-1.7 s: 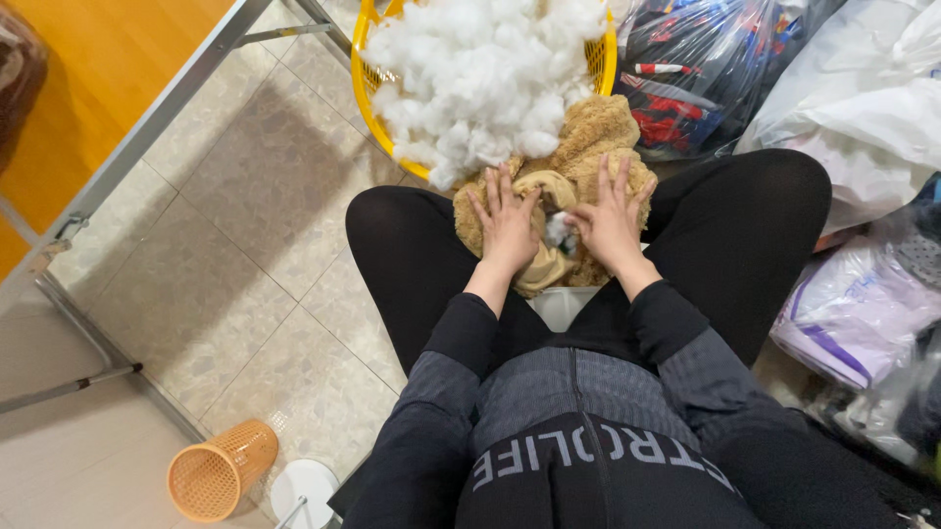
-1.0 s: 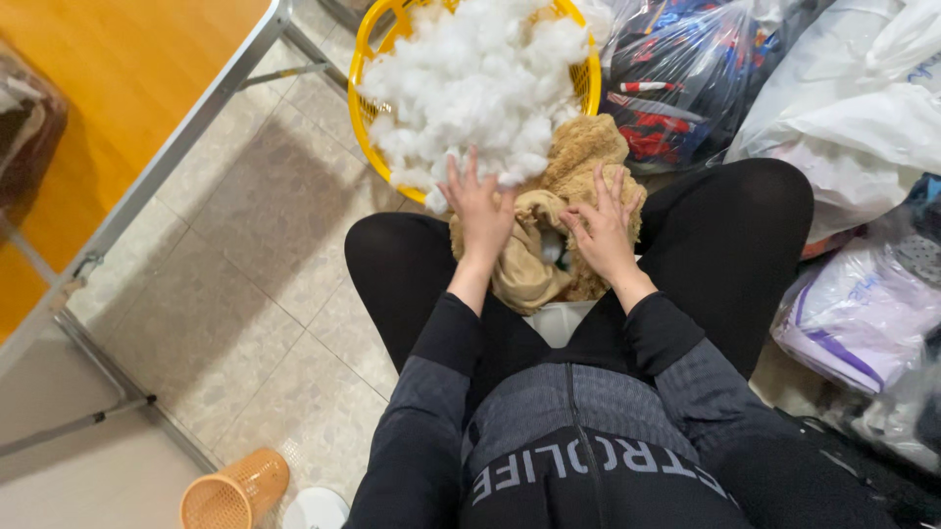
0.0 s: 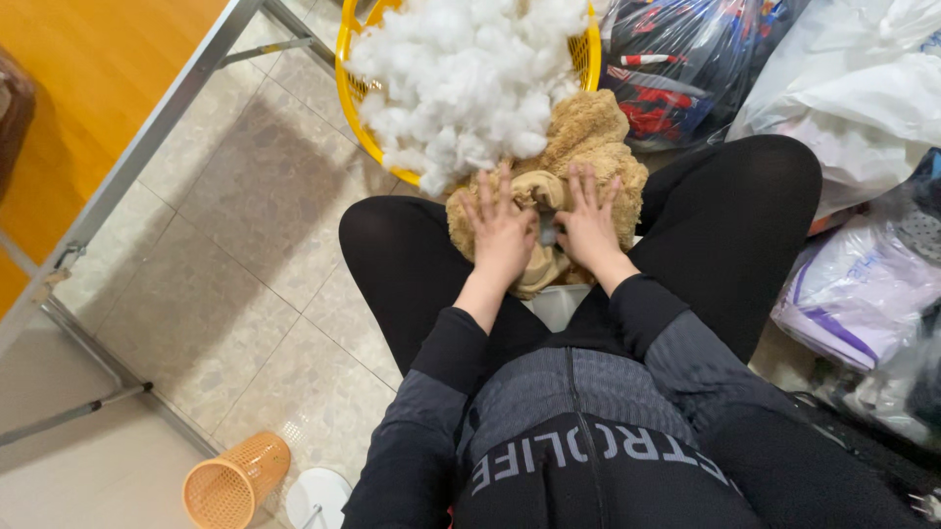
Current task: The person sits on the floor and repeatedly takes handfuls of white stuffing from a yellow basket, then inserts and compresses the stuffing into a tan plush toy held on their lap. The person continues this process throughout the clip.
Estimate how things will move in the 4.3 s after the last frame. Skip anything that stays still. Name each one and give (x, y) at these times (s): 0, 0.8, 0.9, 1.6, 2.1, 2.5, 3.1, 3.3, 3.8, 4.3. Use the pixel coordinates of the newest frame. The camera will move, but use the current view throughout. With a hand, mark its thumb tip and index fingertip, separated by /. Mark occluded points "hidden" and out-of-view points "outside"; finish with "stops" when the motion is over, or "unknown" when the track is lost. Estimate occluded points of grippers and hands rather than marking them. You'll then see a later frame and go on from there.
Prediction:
tan plush toy: (554, 195) (552, 192) (551, 192) (557, 187) (567, 186) (572, 183) (572, 187) (573, 186) (578, 188) (584, 190)
white stuffing clump: hidden hidden hidden hidden (570, 227) (567, 212) (553, 212) (561, 214) (535, 179) (526, 78)
left hand: (530, 236)/(531, 220) (524, 221)/(523, 208) (525, 221)/(524, 207) (530, 219)/(526, 206) (542, 226)/(538, 211) (559, 214)/(549, 187) (557, 215)/(537, 208) (559, 222)/(542, 213) (537, 184)/(515, 182) (532, 92)/(506, 83)
right hand: (560, 238)/(559, 226) (553, 214)/(559, 198) (552, 215)/(559, 199) (551, 220)/(560, 211) (584, 239)/(590, 224) (591, 222)/(584, 203) (571, 209)/(570, 192) (563, 206)/(559, 193) (566, 202)/(565, 185) (570, 204)/(580, 169)

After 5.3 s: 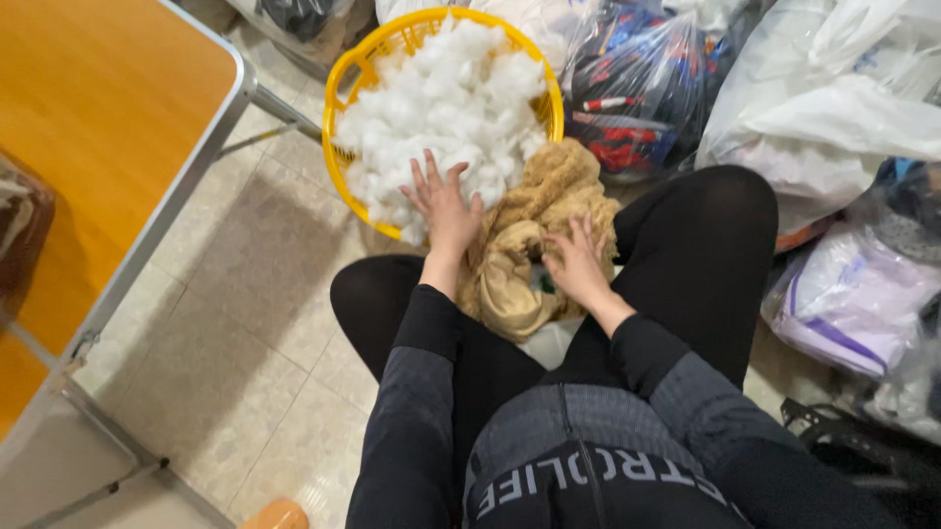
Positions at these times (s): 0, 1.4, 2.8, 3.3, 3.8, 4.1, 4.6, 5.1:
tan plush toy: (540, 240) (524, 240) (522, 250) (523, 238) (531, 237) stops
white stuffing clump: hidden hidden (531, 272) (528, 258) (523, 256) (522, 258) (513, 252) (429, 187)
left hand: (478, 195)/(465, 164) (500, 278)/(505, 253) (510, 281)/(519, 260) (518, 266)/(525, 242) (505, 255)/(516, 240) (505, 253)/(511, 245) (497, 253)/(503, 242) (438, 200)/(410, 172)
right hand: (544, 258)/(544, 237) (554, 249)/(556, 241) (551, 273)/(542, 268) (541, 256)/(532, 250) (540, 252)/(533, 247) (535, 262)/(531, 245) (536, 264)/(534, 241) (533, 243)/(537, 239)

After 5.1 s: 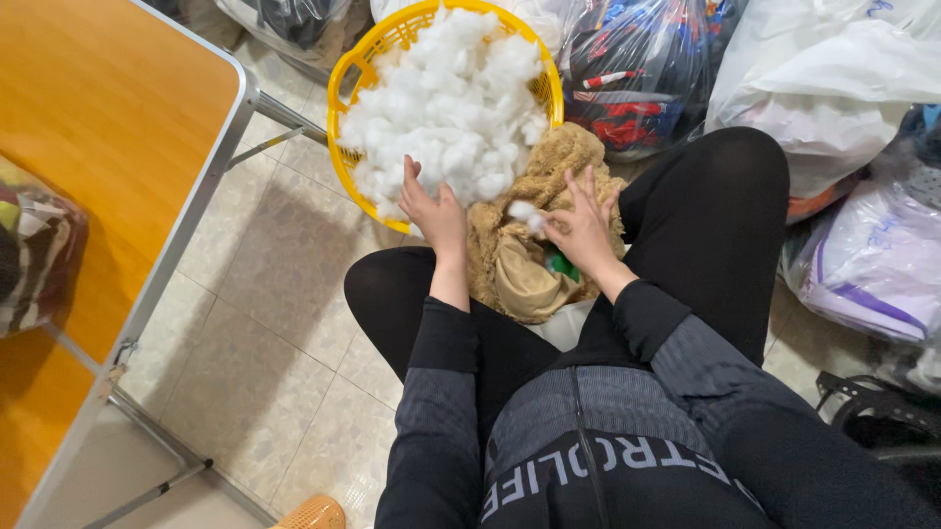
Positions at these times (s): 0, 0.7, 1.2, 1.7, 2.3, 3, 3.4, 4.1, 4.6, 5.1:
left hand: (444, 189)/(416, 163) (546, 224)/(555, 209) (503, 163)/(503, 158) (487, 188)/(500, 166) (468, 199)/(477, 172) (546, 268)/(542, 220) (511, 222)/(499, 205) (537, 237)/(534, 209) (514, 230)/(505, 232) (554, 263)/(518, 223)
right hand: (542, 227)/(546, 222) (558, 218)/(565, 216) (547, 208)/(554, 187) (564, 224)/(572, 187) (570, 215)/(593, 195) (624, 224)/(611, 218) (565, 216)/(607, 177) (588, 213)/(585, 217) (591, 222)/(606, 179) (563, 200)/(565, 180)

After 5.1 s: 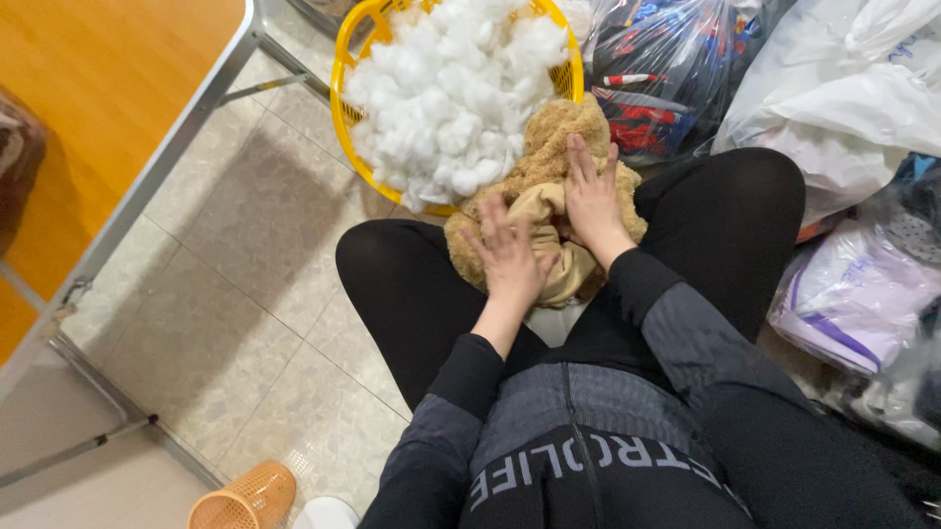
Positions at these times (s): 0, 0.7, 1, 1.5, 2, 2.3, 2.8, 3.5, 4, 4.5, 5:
tan plush toy: (548, 203) (552, 206) (551, 205) (546, 203) (573, 211) (552, 219) (549, 220) (550, 216) (547, 217) stops
left hand: (559, 253)/(528, 209) (552, 239)/(520, 211) (533, 229)/(523, 222) (506, 212)/(498, 221) (485, 213)/(480, 222) (536, 254)/(534, 239) (529, 257)/(514, 205) (529, 249)/(507, 235) (516, 241)/(510, 239) (516, 246)/(494, 233) (503, 248)/(492, 240)
right hand: (573, 192)/(578, 172) (572, 199)/(580, 202) (576, 214)/(564, 195) (560, 271)/(554, 232) (577, 263)/(577, 276) (563, 305)/(568, 314) (546, 267)/(554, 254) (552, 253)/(543, 239) (537, 241)/(527, 207) (529, 235)/(521, 210) (527, 237)/(524, 213)

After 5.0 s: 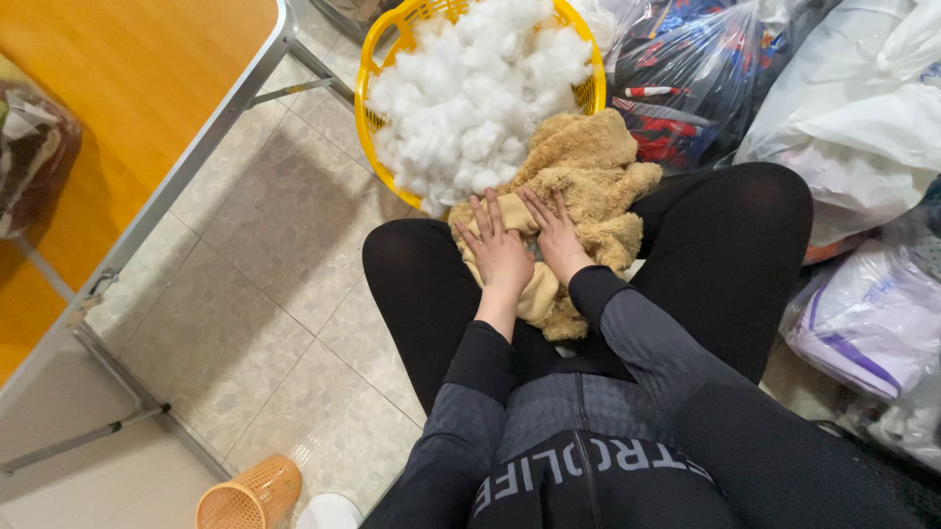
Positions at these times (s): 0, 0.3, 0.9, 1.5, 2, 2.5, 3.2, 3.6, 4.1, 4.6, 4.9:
tan plush toy: (559, 222) (556, 223) (565, 224) (582, 221) (578, 222) (570, 224) (564, 223) (565, 222) (566, 222) (565, 230) (565, 234)
white stuffing clump: hidden (540, 250) (556, 246) (508, 199) (490, 121) hidden hidden hidden hidden hidden hidden
white stuffing clump: hidden hidden hidden hidden hidden hidden hidden hidden hidden (559, 242) (565, 216)
left hand: (521, 249)/(510, 241) (532, 249)/(514, 238) (556, 238)/(552, 237) (509, 203)/(501, 195) (504, 130)/(471, 107) (542, 245)/(530, 234) (521, 240)/(524, 237) (517, 248)/(511, 214) (522, 248)/(515, 222) (524, 247)/(511, 215) (526, 245)/(512, 213)
right hand: (545, 239)/(543, 216) (549, 255)/(553, 247) (563, 253)/(567, 246) (561, 252)/(568, 212) (575, 235)/(578, 228) (554, 286)/(559, 262) (547, 245)/(539, 214) (542, 243)/(546, 230) (547, 235)/(534, 205) (579, 233)/(569, 235) (590, 208)/(578, 203)

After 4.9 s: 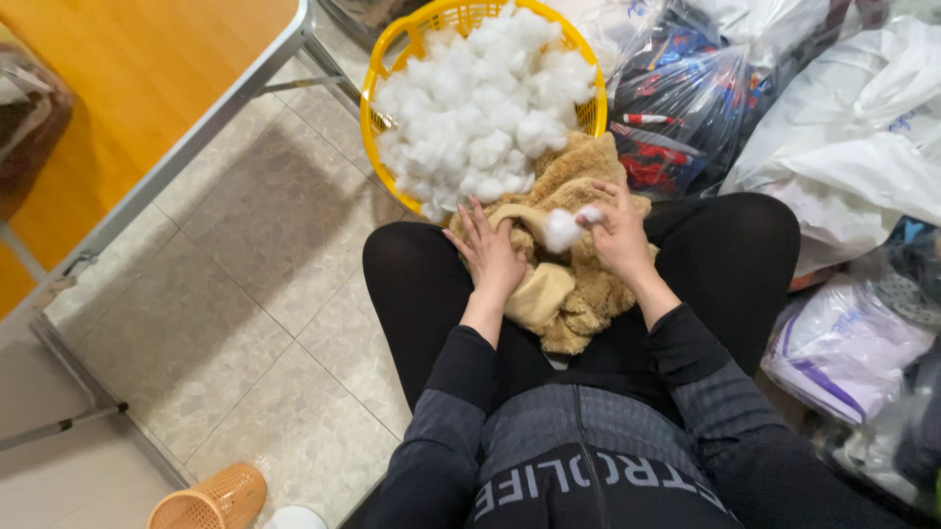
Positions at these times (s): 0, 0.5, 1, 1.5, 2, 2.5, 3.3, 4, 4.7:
tan plush toy: (562, 247) (554, 253) (559, 240) (566, 243) (584, 247) (561, 237) (553, 228) (554, 220) (570, 243)
white stuffing clump: (565, 228) (538, 119) hidden hidden hidden hidden hidden hidden hidden
white stuffing clump: hidden hidden hidden hidden hidden hidden (532, 257) (533, 249) (582, 263)
left hand: (524, 255)/(511, 224) (521, 251)/(509, 220) (518, 253)/(522, 244) (536, 260)/(475, 210) (539, 241)/(538, 205) (554, 263)/(543, 248) (524, 242)/(521, 217) (527, 240)/(519, 220) (562, 286)/(546, 238)
right hand: (589, 221)/(578, 217) (521, 129)/(534, 94) (552, 283)/(552, 278) (558, 259)/(566, 256) (587, 279)/(600, 257) (556, 272)/(579, 239) (536, 250)/(540, 234) (535, 246)/(538, 239) (584, 274)/(592, 263)

